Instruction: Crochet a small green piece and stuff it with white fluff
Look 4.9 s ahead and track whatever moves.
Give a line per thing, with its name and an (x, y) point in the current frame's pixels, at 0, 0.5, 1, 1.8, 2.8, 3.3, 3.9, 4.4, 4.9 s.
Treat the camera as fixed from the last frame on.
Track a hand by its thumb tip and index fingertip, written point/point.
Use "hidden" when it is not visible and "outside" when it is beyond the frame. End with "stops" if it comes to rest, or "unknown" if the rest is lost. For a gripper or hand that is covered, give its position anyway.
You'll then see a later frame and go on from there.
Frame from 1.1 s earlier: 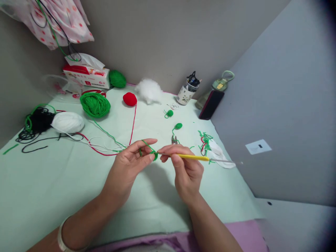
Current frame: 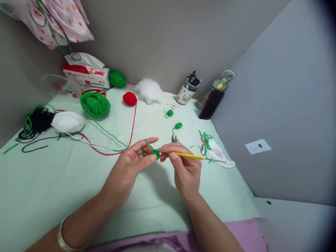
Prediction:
yellow-handled crochet hook: (189, 156) (189, 148) (185, 151) (178, 190) (200, 162) (161, 127) (162, 148) (151, 164) (135, 172)
small green crochet piece in progress: (156, 154) (154, 155) (156, 155) (158, 165) (161, 162) (151, 145) (151, 140) (148, 145) (152, 149)
left hand: (159, 152)/(158, 139) (160, 156)/(158, 138) (162, 156)/(159, 139) (160, 154)/(161, 142) (165, 155)/(166, 144) (155, 139)/(152, 141) (149, 139)/(150, 140) (155, 148)/(153, 146) (154, 145)/(153, 147)
right hand: (170, 151)/(162, 151) (177, 146)/(170, 148) (167, 149)/(161, 149) (165, 161)/(154, 159) (169, 150)/(162, 153) (151, 148)/(154, 139) (158, 144)/(151, 146) (154, 146)/(151, 151) (158, 140)/(160, 149)

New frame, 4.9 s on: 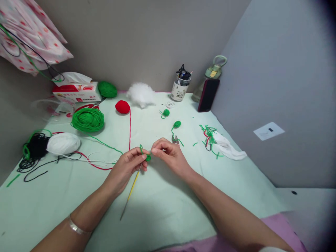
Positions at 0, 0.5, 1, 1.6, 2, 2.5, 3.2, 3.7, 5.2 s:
left hand: (150, 154)/(149, 155) (149, 163)/(147, 162) (147, 155)/(147, 155) (152, 166)/(147, 166) (150, 159)/(144, 161) (149, 159)/(146, 163) (150, 162)/(148, 162) (153, 162)/(147, 160) (146, 154)/(147, 156)
right hand: (151, 149)/(156, 157) (145, 160)/(153, 168) (151, 157)/(149, 161) (146, 156)/(152, 162) (150, 157)/(148, 154) (147, 155)/(150, 161) (149, 153)/(154, 161) (151, 149)/(156, 157) (146, 161)/(142, 163)

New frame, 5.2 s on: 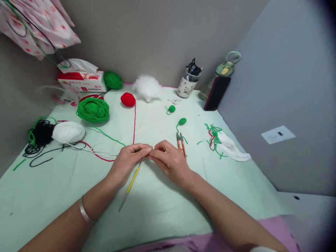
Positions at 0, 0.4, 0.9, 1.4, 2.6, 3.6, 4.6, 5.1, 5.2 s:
left hand: (152, 148)/(153, 151) (154, 150)/(151, 151) (155, 154)/(155, 155) (153, 155)/(155, 159) (154, 151)/(153, 153) (155, 152)/(153, 152) (152, 152)/(150, 149) (152, 149)/(149, 148) (153, 150)/(150, 151)
right hand: (152, 156)/(147, 157) (155, 151)/(152, 153) (154, 151)/(154, 154) (155, 152)/(154, 158) (155, 153)/(152, 155) (154, 153)/(155, 156) (161, 151)/(160, 154) (160, 150)/(158, 152) (159, 149)/(158, 150)

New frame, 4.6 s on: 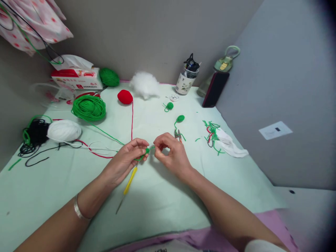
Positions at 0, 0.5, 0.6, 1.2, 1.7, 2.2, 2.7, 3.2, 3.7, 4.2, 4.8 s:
left hand: (149, 150)/(147, 146) (149, 147)/(146, 146) (150, 147)/(147, 148) (149, 148)/(147, 148) (149, 147)/(146, 148) (149, 145)/(151, 145) (151, 149)/(150, 147) (151, 147)/(154, 151) (150, 149)/(147, 151) (149, 151)/(145, 154) (150, 152)/(148, 155)
right hand: (158, 149)/(157, 151) (157, 148)/(155, 149) (156, 147)/(155, 147) (153, 147)/(151, 150) (155, 144)/(155, 145) (150, 150)/(147, 153) (155, 145)/(155, 146) (152, 147)/(151, 150) (147, 153)/(144, 155) (150, 152)/(145, 157) (151, 152)/(150, 156)

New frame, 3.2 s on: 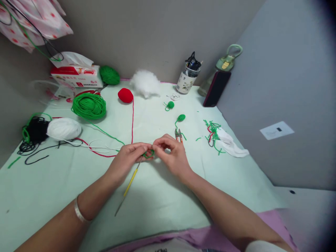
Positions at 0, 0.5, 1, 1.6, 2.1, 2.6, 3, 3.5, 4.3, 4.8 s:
small green crochet piece in progress: (151, 153) (147, 146) (148, 148) (149, 154) (150, 156) (152, 152) (151, 153) (150, 150) (147, 149) (148, 154)
left hand: (152, 146)/(155, 150) (151, 148)/(148, 150) (150, 150)/(146, 153) (151, 151)/(149, 154) (149, 152)/(149, 155) (151, 151)/(149, 153) (152, 149)/(148, 151) (153, 150)/(151, 147) (149, 148)/(148, 146) (150, 154)/(149, 151)
right hand: (153, 146)/(152, 149) (148, 152)/(145, 154) (150, 151)/(146, 156) (152, 151)/(150, 155) (151, 153)/(150, 156) (154, 149)/(153, 152) (152, 148)/(151, 150) (157, 142)/(157, 144) (162, 174)/(141, 176) unknown

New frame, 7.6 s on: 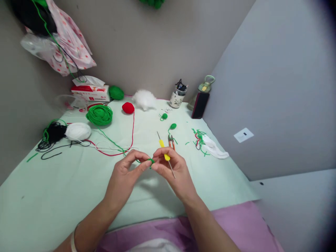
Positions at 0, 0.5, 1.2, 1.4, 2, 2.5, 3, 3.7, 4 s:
yellow-handled crochet hook: (165, 150) (166, 151) (170, 153) (167, 153) (171, 156) (179, 168) (179, 168) (176, 164) (173, 165)
small green crochet piece in progress: (152, 162) (154, 164) (153, 161) (155, 162) (148, 163) (147, 165) (148, 165) (154, 170) (155, 169)
left hand: (152, 160)/(150, 162) (152, 163)/(151, 163) (154, 163)/(151, 164) (155, 163)/(152, 163) (149, 160)/(147, 155) (149, 160)/(149, 160) (150, 162)/(150, 162) (154, 167)/(154, 167) (157, 165)/(153, 163)
right hand: (151, 165)/(155, 158) (157, 162)/(156, 159) (157, 162)/(160, 163) (156, 161)/(160, 162) (178, 155)/(163, 149) (169, 163)/(165, 164) (169, 163)/(165, 165) (168, 161)/(163, 161) (162, 163)/(158, 162)

